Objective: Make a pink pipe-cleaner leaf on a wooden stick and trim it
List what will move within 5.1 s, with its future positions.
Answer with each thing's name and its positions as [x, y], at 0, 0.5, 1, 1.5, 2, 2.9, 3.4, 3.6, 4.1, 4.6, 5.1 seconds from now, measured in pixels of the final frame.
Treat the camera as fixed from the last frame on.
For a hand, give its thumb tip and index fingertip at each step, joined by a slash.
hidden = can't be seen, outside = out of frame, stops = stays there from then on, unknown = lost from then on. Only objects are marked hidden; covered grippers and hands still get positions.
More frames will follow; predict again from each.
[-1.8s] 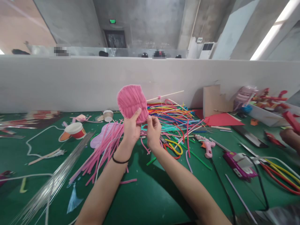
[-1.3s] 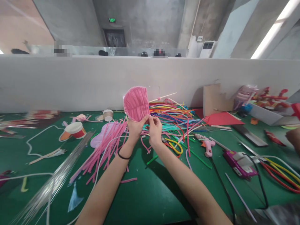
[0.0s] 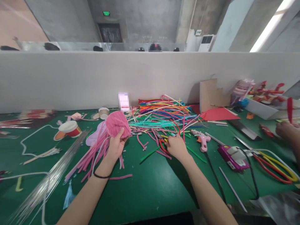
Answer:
pink pipe-cleaner leaf on a wooden stick: [118, 124] [117, 126] [130, 130] stops
scissors with red and yellow handles: [165, 141] [166, 128] [163, 137] [158, 143] [154, 147] [153, 159] [152, 159] [153, 158] [154, 155] [155, 154] [152, 143]
left hand: [125, 130]/[122, 126] [121, 129]/[121, 127] [132, 133]/[138, 138] [149, 142]/[150, 151] [149, 143]/[150, 143] [151, 148]/[150, 151] [151, 148]/[148, 154] [151, 148]/[149, 154] [151, 146]/[147, 153] [151, 147]/[147, 154] [144, 141]/[144, 148]
right hand: [167, 143]/[169, 143] [169, 134]/[165, 135] [169, 135]/[159, 141] [164, 147]/[151, 144] [153, 153]/[148, 151] [151, 142]/[150, 145] [151, 142]/[151, 146] [152, 141]/[152, 145] [155, 138]/[155, 142] [157, 137]/[157, 142] [158, 135]/[152, 136]

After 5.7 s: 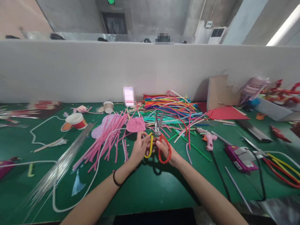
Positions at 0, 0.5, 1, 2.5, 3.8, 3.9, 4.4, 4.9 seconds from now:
pink pipe-cleaner leaf on a wooden stick: [136, 125] [136, 125] [133, 119] [136, 119] [129, 117] [123, 114] [129, 122] [133, 124]
scissors with red and yellow handles: [157, 139] [166, 135] [162, 134] [157, 139] [158, 144] [157, 146] [151, 148] [151, 148]
left hand: [149, 137]/[148, 138] [136, 129]/[141, 130] [133, 129]/[133, 129] [131, 126]/[134, 125] [126, 124]/[127, 122] [124, 124]/[123, 122] [137, 134]/[132, 130] [144, 137]/[141, 129]
right hand: [154, 142]/[149, 143] [161, 137]/[165, 132] [163, 138]/[165, 131] [159, 145]/[159, 136] [158, 146]/[161, 142] [157, 148]/[161, 144] [147, 133]/[144, 135] [152, 132]/[151, 133]

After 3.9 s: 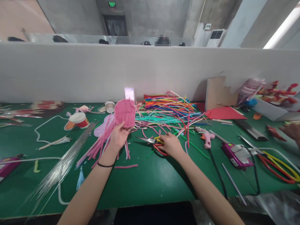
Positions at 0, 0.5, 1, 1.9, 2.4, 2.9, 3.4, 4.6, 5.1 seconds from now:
pink pipe-cleaner leaf on a wooden stick: [125, 113] [131, 120] [135, 122] [140, 130] [144, 134] [137, 129] [121, 123] [133, 150] [133, 149]
scissors with red and yellow handles: [157, 142] [152, 143] [152, 143] [152, 143] [152, 143] [152, 143] [151, 142] hidden [174, 128]
left hand: [126, 123]/[125, 121] [138, 132]/[134, 128] [145, 135]/[142, 127] [139, 129]/[136, 124] [144, 133]/[143, 129] [136, 129]/[134, 125] [111, 119]/[116, 116] [138, 133]/[140, 134] [138, 136]/[139, 133]
right hand: [158, 146]/[161, 142] [148, 131]/[145, 133] [152, 130]/[151, 131] [155, 130]/[158, 123] [154, 132]/[151, 131] [161, 130]/[158, 130] [156, 143]/[157, 139] unknown

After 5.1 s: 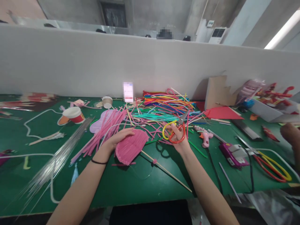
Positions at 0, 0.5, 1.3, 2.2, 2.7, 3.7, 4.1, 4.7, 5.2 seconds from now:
pink pipe-cleaner leaf on a wooden stick: [131, 147] [132, 146] [129, 144] [132, 150] [134, 150] [134, 152] [133, 150] [134, 152] [131, 153]
scissors with red and yellow handles: [177, 128] [176, 127] hidden [163, 131] [163, 131] [160, 128] [159, 126] [160, 128] [171, 125]
left hand: [136, 133]/[137, 130] [136, 133]/[137, 131] [133, 131]/[135, 127] [135, 136]/[140, 127] [137, 137]/[142, 132] [137, 136]/[139, 132] [136, 134]/[138, 130] [137, 136]/[140, 133] [139, 137]/[140, 136]
right hand: [172, 125]/[170, 126] [177, 122]/[171, 128] unknown

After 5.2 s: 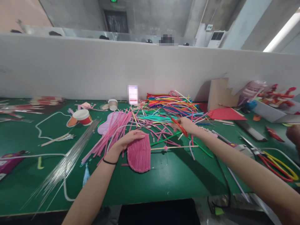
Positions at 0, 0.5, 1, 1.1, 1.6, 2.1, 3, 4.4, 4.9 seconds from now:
pink pipe-cleaner leaf on a wooden stick: [139, 153] [135, 159] [136, 160] [136, 163] [136, 159] [145, 135] [145, 137] stops
scissors with red and yellow handles: [177, 126] [157, 127] stops
left hand: [146, 137]/[147, 136] [147, 143]/[148, 143] [148, 144]/[147, 145] [148, 145]/[148, 146] [147, 138]/[147, 140] [141, 127]/[143, 122] [143, 130]/[146, 124] [144, 131]/[146, 125] [145, 132]/[147, 126]
right hand: [168, 125]/[175, 132] [156, 128]/[161, 131] [152, 136]/[152, 140] [152, 140]/[151, 145] [154, 144]/[153, 146] [161, 132]/[161, 135] [161, 133]/[161, 137] [158, 136]/[161, 141] [159, 136]/[162, 142]

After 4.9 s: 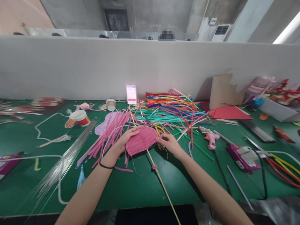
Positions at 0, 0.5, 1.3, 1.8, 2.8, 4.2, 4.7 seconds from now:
pink pipe-cleaner leaf on a wooden stick: [142, 141] [143, 141] [153, 129] [151, 131] [151, 134] [150, 142] [150, 142]
left hand: [141, 133]/[144, 127] [140, 128]/[145, 127] [140, 130]/[137, 136] [137, 128]/[138, 135] [139, 130]/[136, 135] [143, 134]/[141, 138] [144, 134]/[142, 138]
right hand: [156, 138]/[159, 143] [158, 135]/[160, 142] [168, 129]/[167, 135] [165, 133]/[168, 139] [165, 129]/[168, 137] [162, 133]/[165, 140] [160, 132]/[162, 137]

